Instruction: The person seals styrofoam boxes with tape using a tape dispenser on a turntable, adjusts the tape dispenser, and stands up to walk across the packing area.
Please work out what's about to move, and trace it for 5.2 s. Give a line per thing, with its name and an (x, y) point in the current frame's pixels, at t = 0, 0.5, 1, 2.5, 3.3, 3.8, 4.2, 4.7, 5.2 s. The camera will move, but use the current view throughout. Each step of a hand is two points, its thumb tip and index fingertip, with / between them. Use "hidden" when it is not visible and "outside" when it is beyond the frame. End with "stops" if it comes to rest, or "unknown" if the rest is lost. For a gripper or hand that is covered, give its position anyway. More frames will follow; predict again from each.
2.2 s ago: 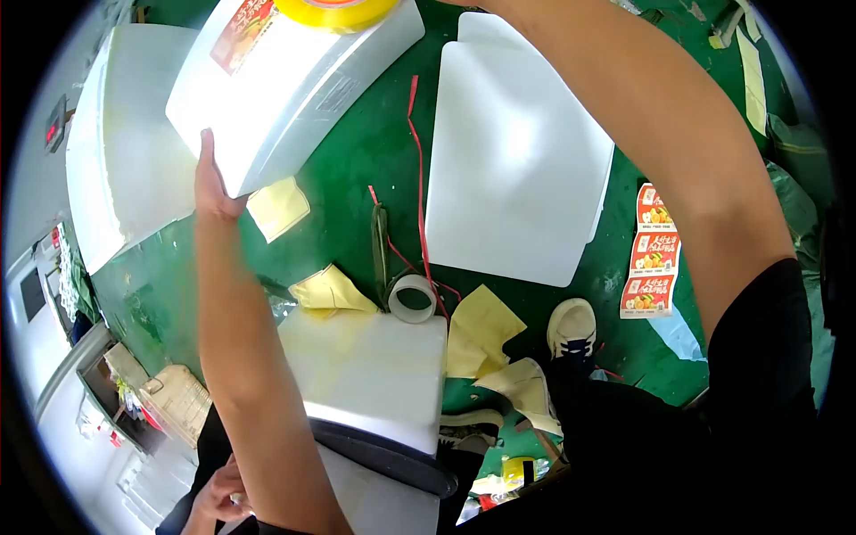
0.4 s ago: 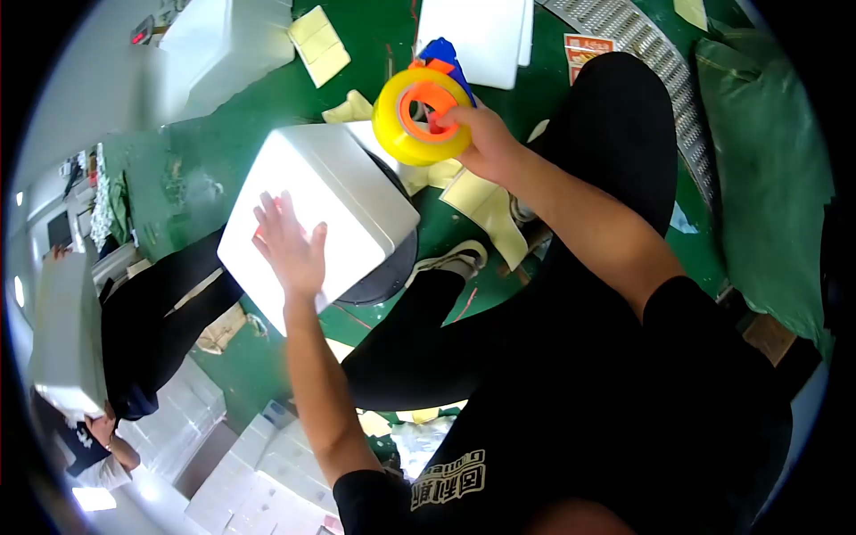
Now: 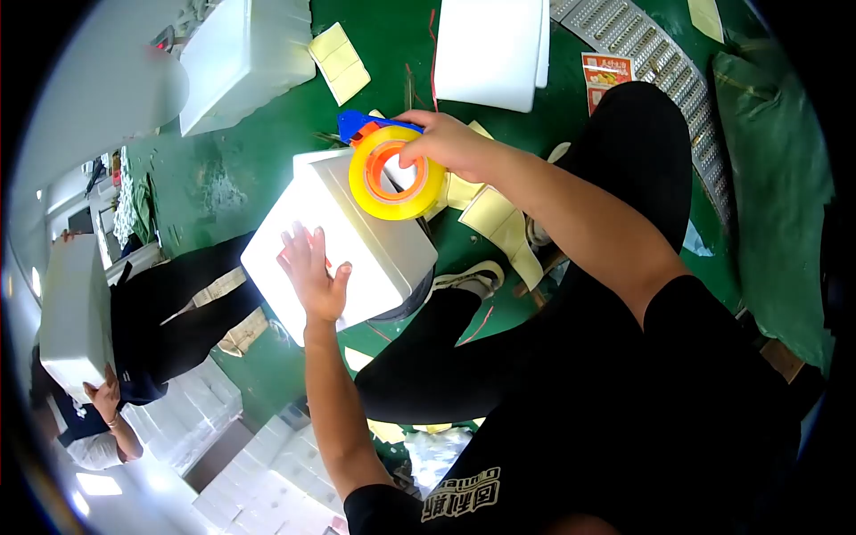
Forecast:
white styrofoam box: (350, 241) (331, 268) (331, 268) (331, 268) (331, 268) (331, 268) (331, 268) (336, 251) (349, 240)
white foam lid with red label: (318, 254) (304, 278) (302, 291) (303, 268) (285, 289) (196, 351) (258, 298) (305, 254) (313, 249)
tape dispenser with yellow tape roll: (395, 167) (390, 175) (424, 198) (427, 185) (349, 258) (191, 183) (283, 206) (362, 157) (379, 139)
left hand: (349, 260)/(319, 228) (351, 266)/(319, 231) (345, 267)/(311, 233) (335, 261)/(300, 234) (289, 337)/(275, 336) (178, 398)/(162, 388) (281, 348)/(258, 355) (312, 258)/(285, 233) (333, 267)/(296, 233)
right hand: (403, 164)/(393, 132) (397, 171)/(376, 139) (442, 194)/(408, 174) (438, 174)/(416, 147) (358, 260)/(336, 211) (202, 162)/(169, 198) (291, 209)/(271, 194) (376, 162)/(383, 128) (388, 133)/(380, 105)

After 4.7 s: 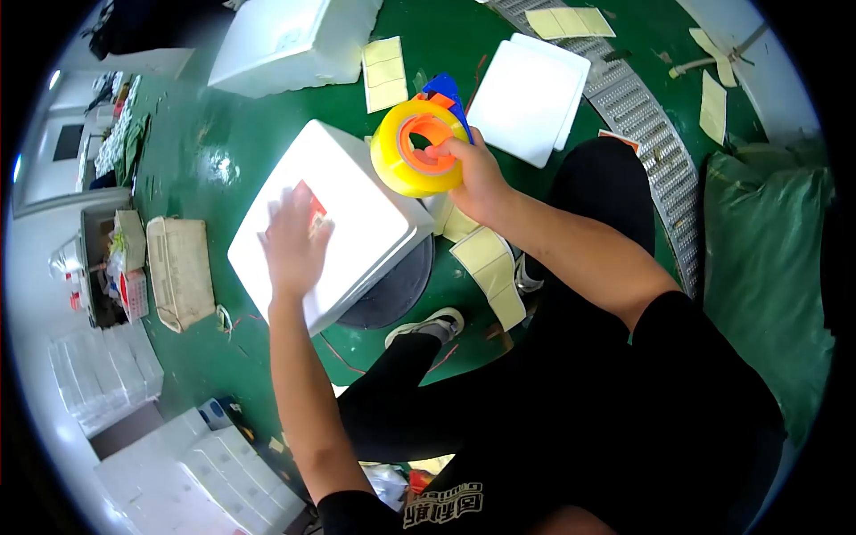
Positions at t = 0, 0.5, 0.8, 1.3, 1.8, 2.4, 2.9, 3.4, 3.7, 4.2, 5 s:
white styrofoam box: (341, 234) (360, 225) (361, 224) (353, 227) (349, 225) (354, 233) (332, 271) (360, 267) (366, 242) (349, 249) (340, 219)
white foam lid with red label: (318, 221) (329, 218) (332, 218) (328, 220) (325, 221) (330, 216) (296, 275) (328, 259) (322, 238) (319, 268) (315, 229)
tape dispenser with yellow tape roll: (421, 142) (438, 134) (418, 141) (406, 148) (413, 136) (410, 160) (531, 289) (507, 292) (494, 318) (482, 367) (439, 130)
round black turntable: (388, 285) (388, 285) (388, 285) (388, 285) (388, 285) (388, 285) (373, 220) (405, 233) (412, 225) (396, 219) (390, 188)
left hand: (325, 226)/(306, 191) (345, 242)/(318, 196) (346, 241)/(319, 196) (349, 246)/(321, 199) (347, 245)/(320, 200) (347, 238)/(317, 193) (274, 239)/(282, 263) (376, 223)/(349, 193) (345, 168)/(321, 168) (298, 147)/(294, 165) (425, 273)/(438, 263)
right hand: (438, 148)/(446, 125) (454, 129)/(445, 108) (425, 135)/(416, 114) (407, 138)/(396, 117) (418, 128)/(411, 110) (422, 151)/(400, 132) (544, 286)/(525, 246) (524, 289)/(509, 247) (507, 316)/(494, 273) (489, 360)/(470, 345) (467, 125)/(436, 117)

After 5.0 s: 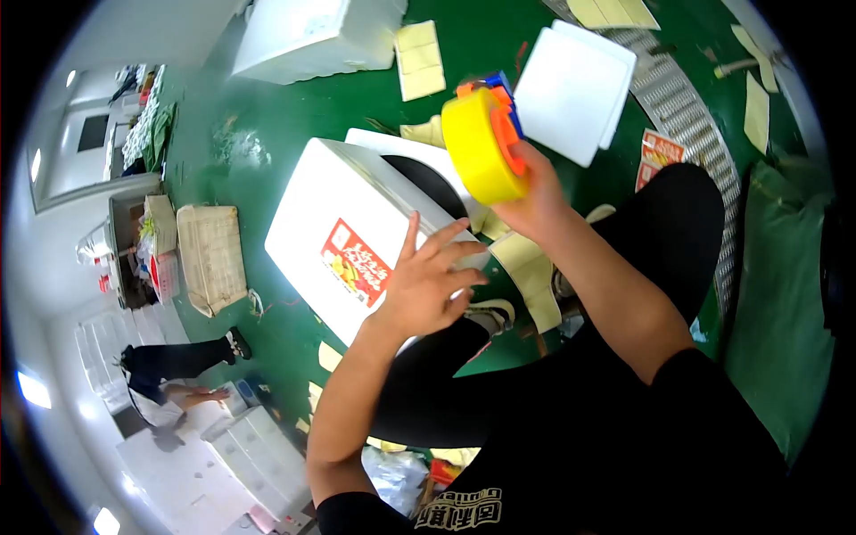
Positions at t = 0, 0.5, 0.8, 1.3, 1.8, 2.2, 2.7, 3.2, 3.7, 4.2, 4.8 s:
white styrofoam box: (374, 227) (348, 256) (295, 255) (298, 264) (313, 265) (306, 255) (303, 263) (312, 283) (324, 295) (339, 307) (326, 268)
white foam lid with red label: (348, 245) (344, 255) (346, 263) (352, 281) (360, 308) (354, 285) (352, 292) (362, 318) (366, 298) (362, 314) (360, 327)
tape dispenser with yellow tape roll: (484, 140) (354, 120) (370, 135) (411, 145) (392, 166) (377, 165) (393, 186) (412, 211) (480, 286) (464, 272) (480, 376)
round black turntable: (428, 190) (422, 245) (419, 271) (419, 271) (419, 271) (419, 271) (419, 271) (419, 271) (401, 232) (418, 289) (427, 245)
left hand: (463, 294)/(478, 285) (317, 303)/(335, 288) (339, 336)/(322, 322) (262, 370)/(234, 352) (292, 296)/(271, 204) (292, 300)/(275, 207) (296, 299)/(278, 208) (311, 317)/(289, 229) (259, 227)/(244, 191) (273, 307)/(248, 246) (235, 180)/(228, 192)
right hand: (516, 138)/(480, 124) (362, 123)/(343, 126) (373, 151)/(356, 164) (423, 147)/(404, 142) (391, 160)/(383, 143) (375, 158)/(366, 149) (400, 182)/(378, 166) (420, 208)/(402, 182) (504, 293)/(475, 240) (483, 279)/(465, 228) (493, 375)/(469, 338)

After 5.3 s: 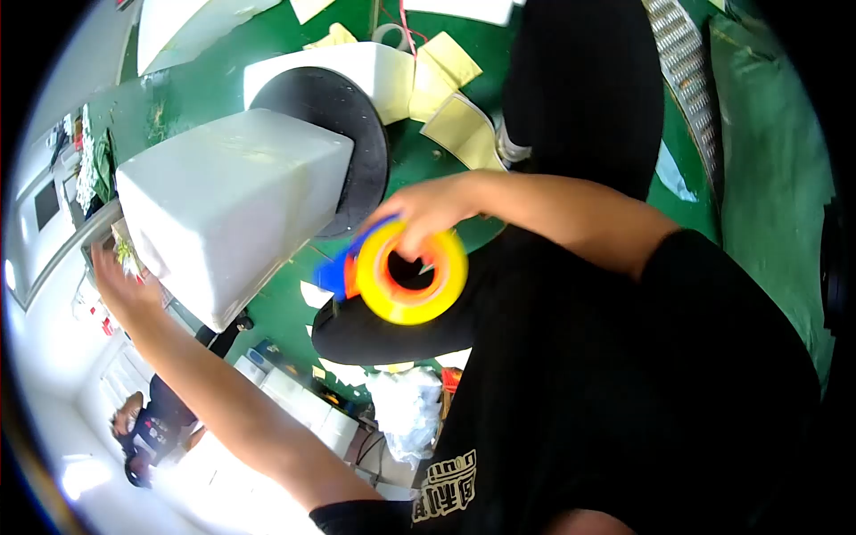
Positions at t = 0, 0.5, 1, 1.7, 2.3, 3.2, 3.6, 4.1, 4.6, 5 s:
white styrofoam box: (234, 207) (220, 229) (263, 198) (255, 205) (269, 158) (281, 163) (273, 153) (238, 175) stops
tape dispenser with yellow tape roll: (405, 270) (198, 125) (271, 76) (320, 129) (413, 139) (412, 225) (419, 265) (463, 47) (422, 107) (423, 106)
round black turntable: (321, 140) (326, 153) (326, 153) (284, 105) (340, 207) (346, 172) (343, 175) (339, 187) stops
left hand: (107, 244)/(116, 242) (227, 241)/(239, 219) (194, 275)/(200, 240) (217, 183)/(192, 156) (197, 244)/(186, 251) (251, 139)/(219, 104) (237, 132)/(201, 106) (451, 239)/(448, 231) (488, 210)/(476, 192) (486, 227)/(475, 207)
right hand: (407, 257)/(369, 250) (209, 119)/(194, 120) (274, 69)/(267, 67) (325, 117)/(296, 106) (434, 146)/(418, 110) (431, 220)/(402, 172) (429, 254)/(407, 229) (471, 47)/(448, 51) (428, 92)/(418, 107) (437, 111)/(434, 104)

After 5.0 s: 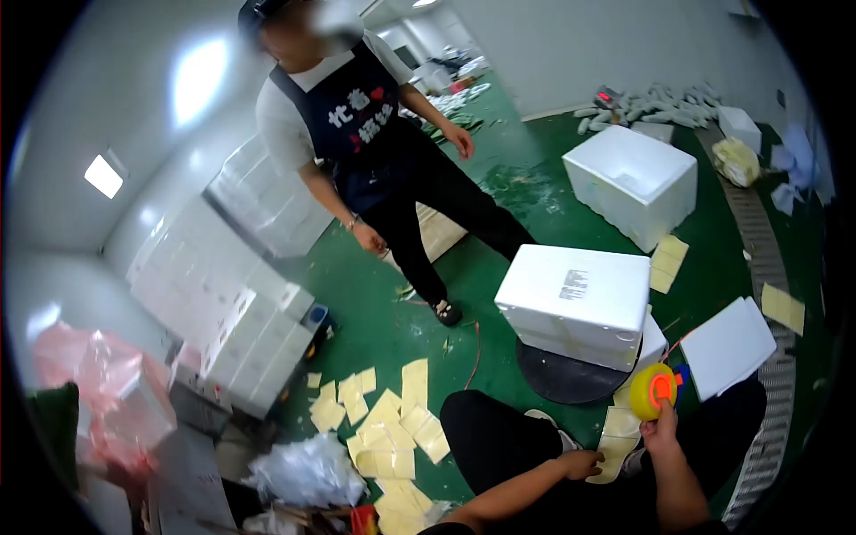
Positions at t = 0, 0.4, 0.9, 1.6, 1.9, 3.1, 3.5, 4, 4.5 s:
tape dispenser with yellow tape roll: (657, 391) (658, 389) (655, 389) (649, 400) (634, 418) (613, 453) (631, 409) (642, 397) (642, 335)
left hand: (598, 473)/(601, 461) (593, 477)/(599, 465) (600, 470)/(602, 458) (603, 466)/(603, 458) (613, 378)/(614, 360) (598, 351)/(609, 354) (601, 448)/(603, 442) (606, 463)/(608, 453) (609, 466)/(611, 455)
right hand: (660, 399)/(658, 396) (660, 399)/(660, 394) (660, 397)/(662, 394) (658, 401)/(639, 394) (644, 416)/(626, 404) (632, 442)/(611, 417) (643, 414)/(625, 405) (651, 399)/(642, 393) (648, 342)/(647, 345)

